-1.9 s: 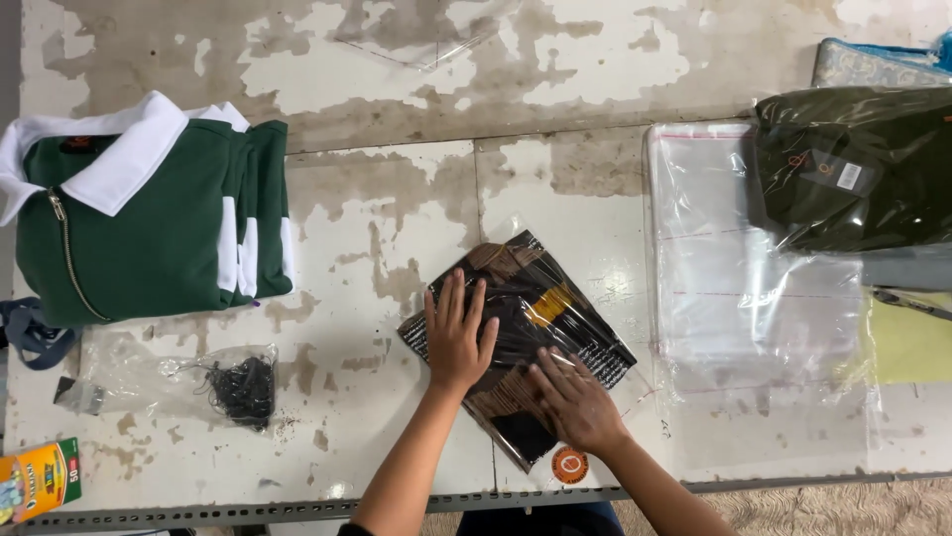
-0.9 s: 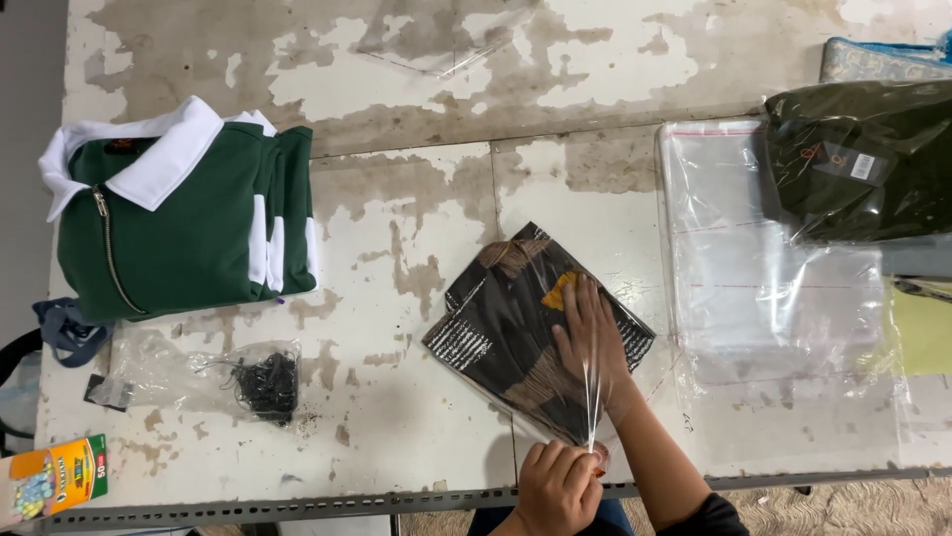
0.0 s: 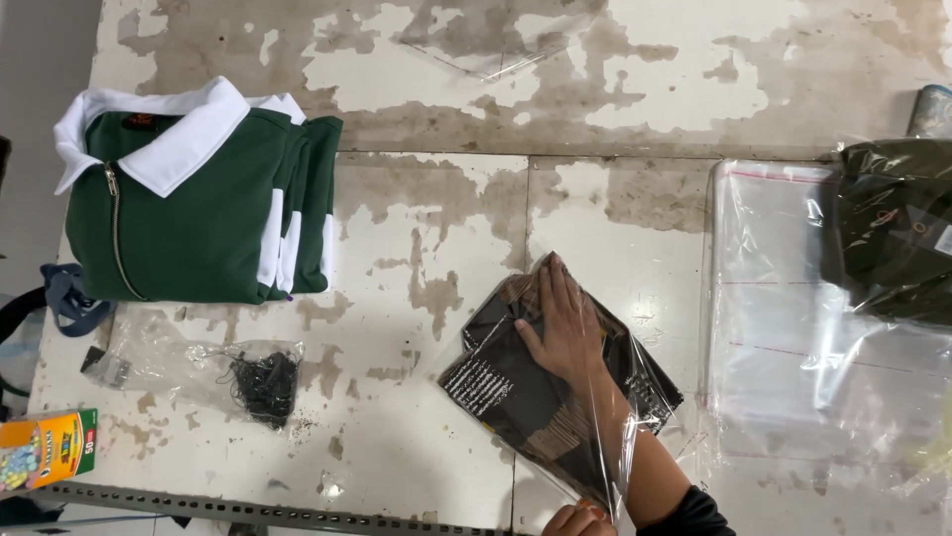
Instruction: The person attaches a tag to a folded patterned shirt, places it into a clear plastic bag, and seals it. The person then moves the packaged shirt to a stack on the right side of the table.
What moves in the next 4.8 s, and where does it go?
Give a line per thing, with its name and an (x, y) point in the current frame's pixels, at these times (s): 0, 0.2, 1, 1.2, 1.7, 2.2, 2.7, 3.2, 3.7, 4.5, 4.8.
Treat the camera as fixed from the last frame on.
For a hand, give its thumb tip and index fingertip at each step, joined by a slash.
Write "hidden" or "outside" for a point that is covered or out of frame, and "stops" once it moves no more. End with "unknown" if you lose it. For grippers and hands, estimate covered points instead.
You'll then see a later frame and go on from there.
folded black and brown patterned shirt: (556, 380) (557, 377) (565, 381) (548, 370) stops
clear plastic bag: (564, 388) (561, 385) (568, 395) (549, 382) (539, 384) (544, 382) (541, 384) (538, 391) (536, 394) (541, 389) (543, 390)
thin adhesive backing strip: hidden hidden hidden hidden hidden hidden hidden hidden hidden (637, 518) outside
right hand: (515, 322)/(538, 270) (518, 337)/(533, 284) (696, 439)/(723, 413) (627, 398)/(646, 355) (599, 464)/(626, 420) (511, 522)/(512, 519) (509, 519)/(508, 521) (512, 527)/(510, 530) (500, 527)/(501, 522) outside outside

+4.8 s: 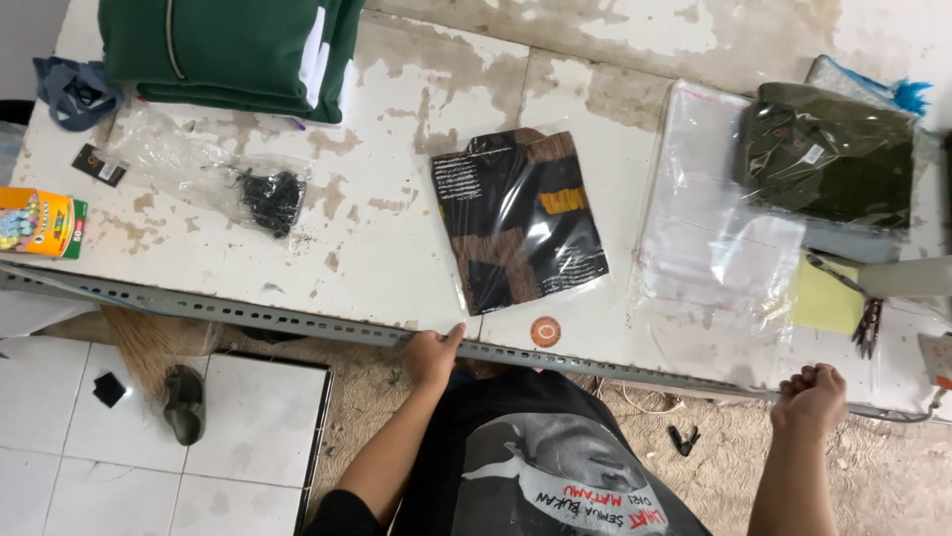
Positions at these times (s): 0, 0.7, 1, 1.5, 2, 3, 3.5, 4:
folded black and brown patterned shirt: (516, 219) (516, 219) (521, 228) (522, 230) (521, 230) (520, 231) (518, 227) (526, 243)
left hand: (466, 322)/(443, 353) (465, 319)/(454, 321) (458, 323)/(441, 320) (463, 329)/(445, 321) (464, 335)/(451, 323) (471, 318)/(454, 306) (476, 314)/(456, 307) (463, 294)/(471, 289)
right hand: (819, 375)/(819, 370) (602, 296)/(605, 298) (614, 288)/(610, 293) (612, 288)/(613, 276) (611, 284)/(608, 278) (603, 278)/(610, 268) (552, 312)/(566, 265) (555, 300)/(539, 277)

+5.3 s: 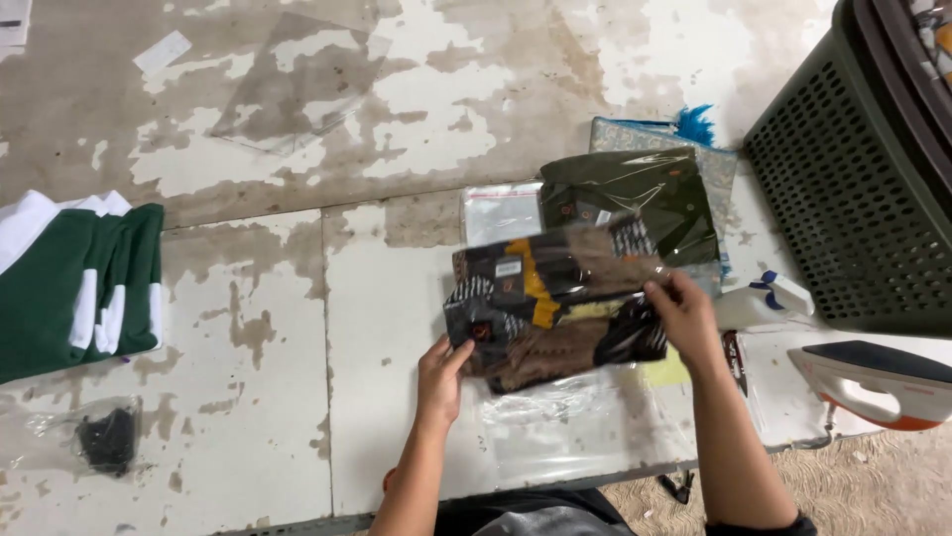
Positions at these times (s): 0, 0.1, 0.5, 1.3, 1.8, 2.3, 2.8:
folded black and brown patterned shirt: (556, 304) (595, 258) (620, 194) (631, 213) stops
clear plastic bag: (556, 304) (595, 258) (620, 194) (631, 213) stops
left hand: (478, 338)/(469, 319) (509, 288)/(498, 272) (590, 218)/(576, 183) (615, 239)/(605, 205) (624, 218)/(610, 176) (622, 200)/(610, 160) (608, 222)/(585, 187)
right hand: (648, 286)/(651, 283) (685, 236)/(694, 236) (667, 194)/(681, 177) (672, 195)/(689, 177) (678, 172)/(699, 155) (649, 161)/(660, 147) (674, 194)/(694, 174)

